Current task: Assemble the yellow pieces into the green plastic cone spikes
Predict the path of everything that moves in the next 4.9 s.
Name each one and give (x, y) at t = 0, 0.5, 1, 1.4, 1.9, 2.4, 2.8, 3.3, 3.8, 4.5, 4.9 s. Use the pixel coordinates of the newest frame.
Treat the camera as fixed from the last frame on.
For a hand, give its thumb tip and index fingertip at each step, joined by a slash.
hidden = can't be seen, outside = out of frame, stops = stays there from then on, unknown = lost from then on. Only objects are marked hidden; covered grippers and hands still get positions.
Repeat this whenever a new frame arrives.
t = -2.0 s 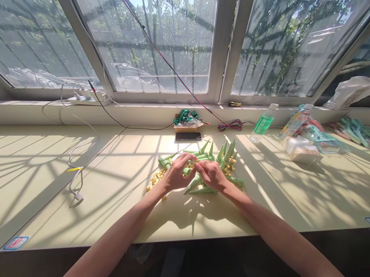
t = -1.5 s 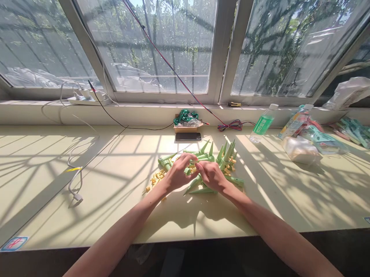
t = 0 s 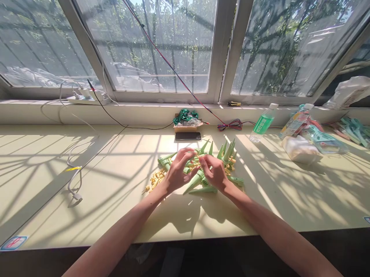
green plastic cone spike: (189, 163) (191, 160) (193, 164) (195, 156) (191, 160) (191, 161) (190, 161) (190, 161) (190, 162) (190, 159) (192, 156)
left hand: (198, 167)/(198, 156) (189, 156)/(192, 149) (193, 161)/(194, 148) (193, 162)/(195, 151) (198, 168)/(195, 151) (197, 168)/(194, 153) (196, 169)/(194, 153) (197, 169)/(196, 156) (197, 169)/(196, 155) (194, 164)/(192, 149) (193, 161)/(194, 148)
right hand: (201, 159)/(202, 167) (200, 159)/(199, 162) (201, 158)/(200, 161) (202, 158)/(202, 168) (199, 159)/(201, 170) (199, 160)/(202, 174) (198, 161)/(199, 174) (198, 162)/(201, 175) (198, 162)/(200, 175) (197, 162)/(196, 157) (199, 159)/(197, 155)

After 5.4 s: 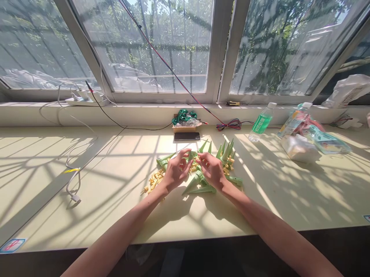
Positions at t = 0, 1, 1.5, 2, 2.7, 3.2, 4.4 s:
green plastic cone spike: (193, 156) (193, 157) (193, 155) (188, 162) (191, 165) (194, 152) (196, 164)
left hand: (192, 162)/(191, 150) (193, 162)/(194, 153) (183, 151)/(186, 170) (187, 151)/(188, 172) (192, 157)/(186, 169) (195, 163)/(199, 157) (194, 157)/(192, 169)
right hand: (198, 160)/(196, 157) (199, 159)/(197, 164) (201, 158)/(197, 160) (197, 162)/(193, 163) (198, 161)/(197, 165) (200, 159)/(199, 165) (202, 158)/(197, 161)

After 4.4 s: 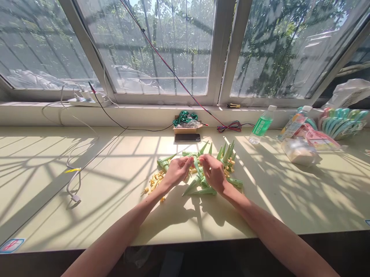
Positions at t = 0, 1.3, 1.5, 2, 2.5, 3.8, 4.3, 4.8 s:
green plastic cone spike: (197, 165) (196, 159) (195, 158) (197, 165) (192, 160) (196, 157) (196, 163) (194, 158)
left hand: (195, 159)/(192, 170) (196, 165)/(197, 158) (195, 163)/(196, 156) (196, 161)/(194, 168) (193, 158)/(190, 165) (192, 158)/(190, 157) (195, 159)/(193, 169) (197, 166)/(194, 162)

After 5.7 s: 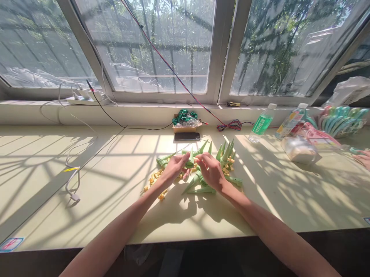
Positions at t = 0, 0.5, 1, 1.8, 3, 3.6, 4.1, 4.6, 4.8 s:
green plastic cone spike: (190, 161) (191, 153) (192, 157) (194, 167) (191, 164) (192, 154) (196, 159) (196, 169) (193, 158)
left hand: (191, 154)/(192, 168) (197, 164)/(194, 162) (196, 164)/(195, 161) (196, 162)/(192, 167) (193, 157)/(192, 167) (196, 165)/(197, 161) (191, 155)/(192, 162) (197, 164)/(195, 160) (197, 165)/(195, 157)
right hand: (198, 160)/(195, 162) (199, 160)/(197, 164) (199, 159)/(200, 166) (201, 158)/(198, 161) (198, 161)/(196, 162) (200, 158)/(203, 168) (204, 157)/(201, 160) (201, 158)/(200, 164) (201, 158)/(203, 167)

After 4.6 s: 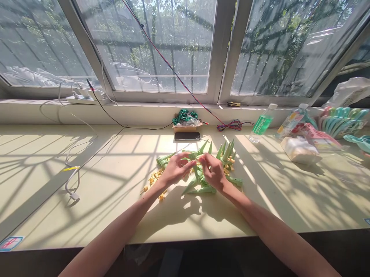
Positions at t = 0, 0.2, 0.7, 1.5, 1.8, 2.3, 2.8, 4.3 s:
green plastic cone spike: (196, 168) (193, 158) (194, 157) (194, 155) (195, 157) (195, 167) (193, 156) (197, 155)
left hand: (197, 164)/(195, 160) (197, 165)/(196, 157) (191, 153)/(192, 162) (197, 165)/(199, 156) (192, 155)/(191, 156) (197, 162)/(196, 163) (197, 163)/(195, 156) (194, 156)/(193, 159)

